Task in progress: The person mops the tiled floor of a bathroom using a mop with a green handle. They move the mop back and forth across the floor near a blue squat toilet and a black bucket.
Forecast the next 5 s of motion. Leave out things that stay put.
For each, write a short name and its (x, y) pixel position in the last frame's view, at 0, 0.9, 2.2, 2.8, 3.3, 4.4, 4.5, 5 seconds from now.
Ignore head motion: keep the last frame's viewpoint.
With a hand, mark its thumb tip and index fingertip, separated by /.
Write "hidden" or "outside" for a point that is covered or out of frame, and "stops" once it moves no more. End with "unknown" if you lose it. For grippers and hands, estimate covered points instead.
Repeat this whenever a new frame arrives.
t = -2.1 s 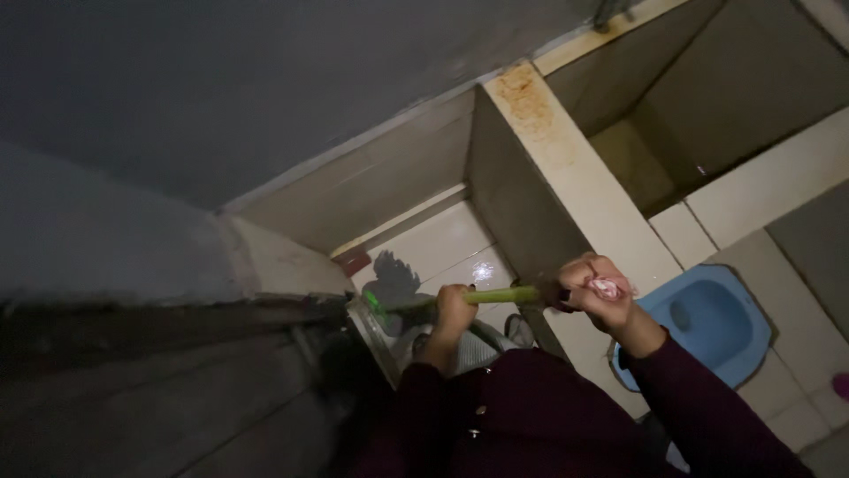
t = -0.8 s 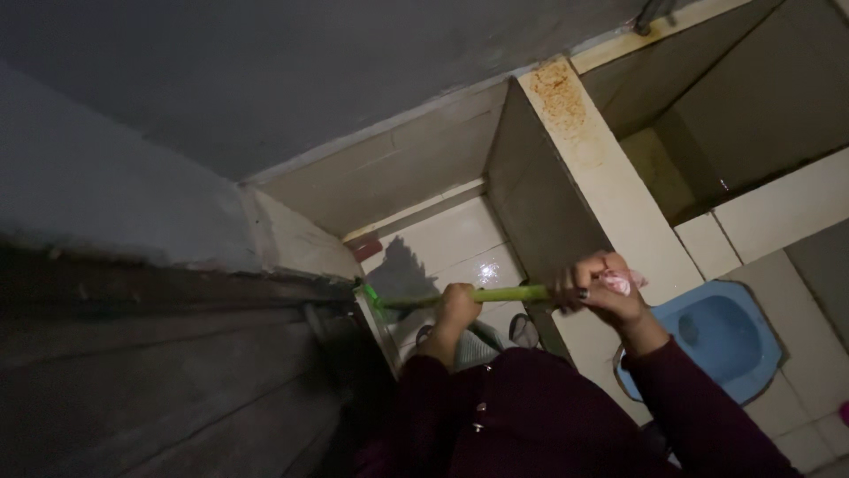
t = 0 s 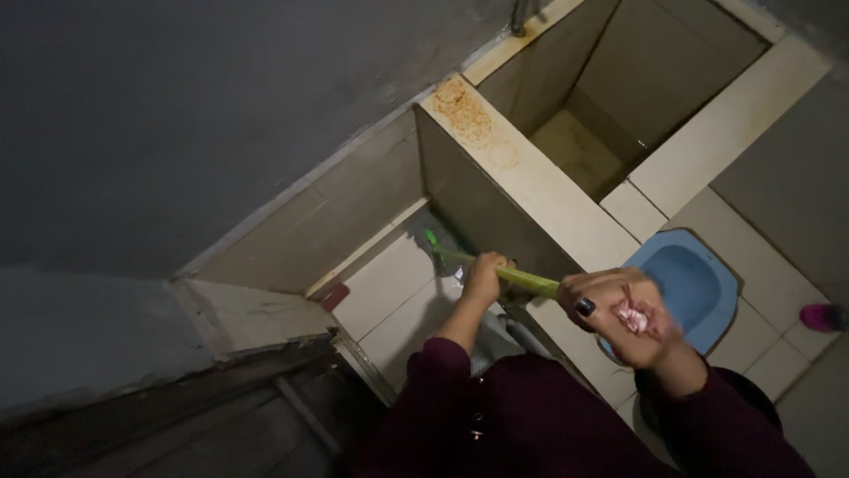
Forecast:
mop with green handle: (509, 275) (461, 309) (502, 298) (469, 335) (483, 303) (449, 320) (460, 314) (505, 264)
left hand: (510, 266)/(504, 271) (452, 316)/(449, 320) (492, 302)/(487, 304) (465, 326)/(458, 333) (489, 285)/(483, 294) (448, 314)/(442, 324) (458, 316)/(453, 319) (502, 262)/(495, 270)
right hand: (586, 304)/(611, 325) (538, 291)/(560, 293) (619, 283)/(626, 289) (567, 341)/(588, 344) (535, 391)/(549, 387) (534, 314)/(539, 312) (546, 316)/(554, 315) (609, 309)/(628, 308)

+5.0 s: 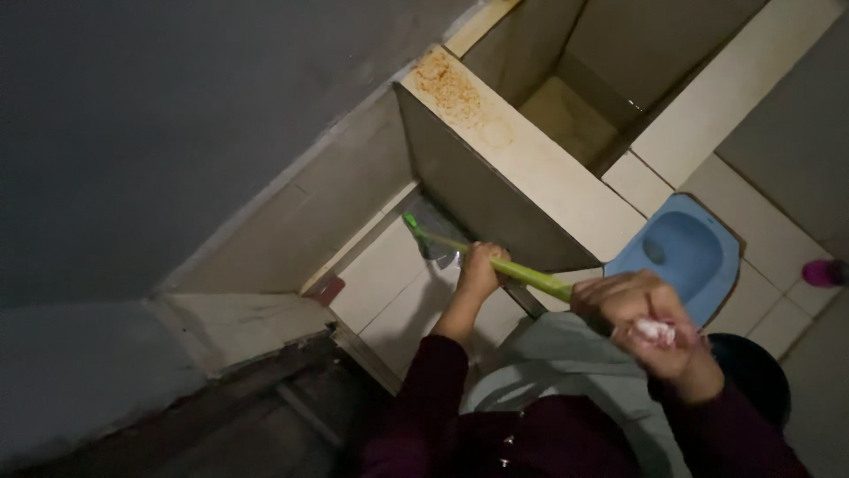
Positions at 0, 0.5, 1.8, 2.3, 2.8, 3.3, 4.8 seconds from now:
mop with green handle: (508, 268) (503, 289) (500, 285) (469, 319) (490, 304) (511, 276) (502, 267)
left hand: (509, 257)/(501, 266) (500, 286)/(493, 290) (493, 277)/(496, 274) (462, 314)/(459, 320) (484, 292)/(483, 298) (504, 262)/(505, 263) (502, 254)/(490, 262)
right hand: (620, 339)/(643, 333) (626, 305)/(645, 308) (631, 336)/(641, 330) (566, 314)/(583, 302) (601, 322)/(604, 313) (616, 334)/(655, 310) (612, 312)/(643, 300)

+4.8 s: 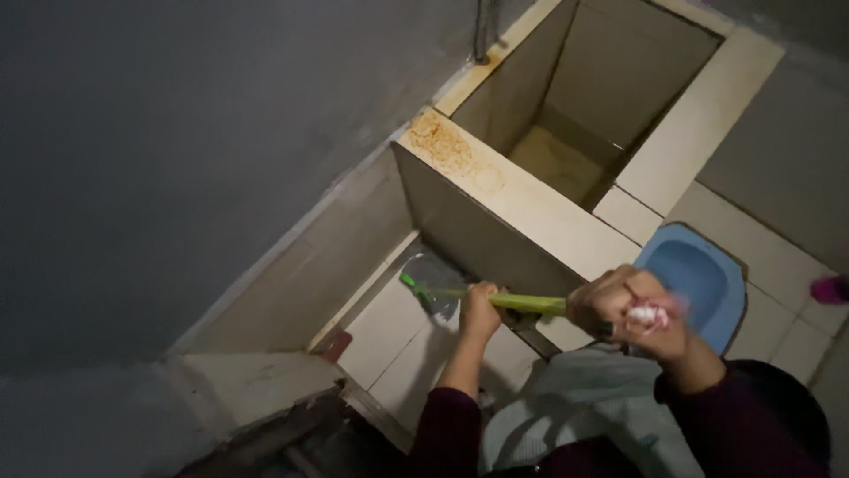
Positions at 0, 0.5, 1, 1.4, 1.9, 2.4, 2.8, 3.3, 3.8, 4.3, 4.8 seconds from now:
mop with green handle: (505, 301) (485, 355) (496, 347) (543, 309) (643, 384) (533, 320) (480, 322) (447, 358) (452, 313) (463, 340) (492, 410)
left hand: (504, 290)/(494, 299) (483, 349)/(477, 355) (485, 338)/(486, 342) (535, 305)/(526, 309) (630, 389)/(623, 389) (520, 317)/(518, 311) (484, 323)/(477, 316) (456, 337)/(456, 349) (455, 286)/(458, 306) (464, 315)/(463, 323) (490, 382)/(494, 395)
right hand: (613, 333)/(641, 319) (575, 318)/(584, 326) (582, 356)/(591, 351) (647, 333)/(673, 340) outside (671, 353)/(671, 367) (563, 275)/(581, 292) (496, 310)/(512, 316) (516, 314)/(545, 305) (502, 278)/(516, 268) (478, 345)/(492, 350)

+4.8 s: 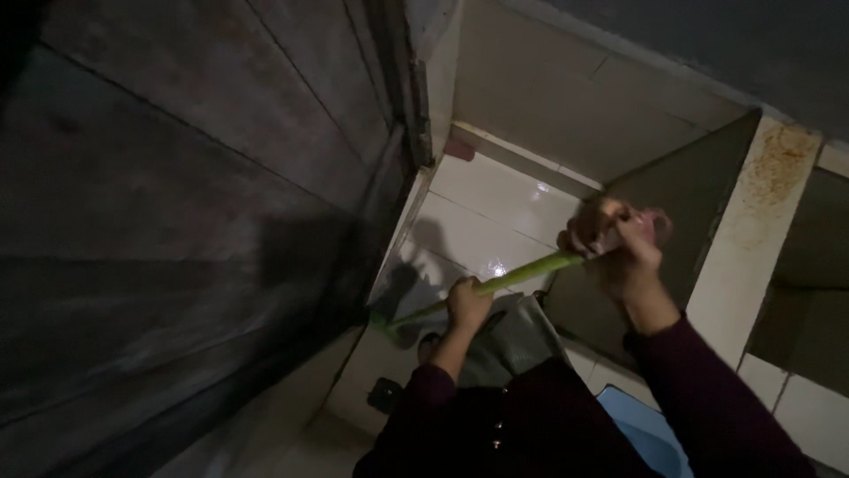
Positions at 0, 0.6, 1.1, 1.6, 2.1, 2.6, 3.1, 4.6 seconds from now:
mop with green handle: (496, 283) (517, 243) (499, 256) (470, 308) (536, 242) (514, 249) (461, 301) (456, 310)
left hand: (493, 280)/(481, 288) (522, 231)/(505, 243) (499, 261)/(486, 261) (466, 300)/(457, 312) (537, 233)/(520, 242) (513, 250)/(501, 250) (463, 293)/(455, 306) (461, 307)/(452, 316)
right hand: (619, 226)/(603, 247) (600, 282)/(637, 298) (592, 231)/(600, 223) (523, 272)/(540, 302) (568, 260)/(593, 277) (601, 241)/(613, 245) (523, 253)/(533, 277) (536, 270)/(518, 276)

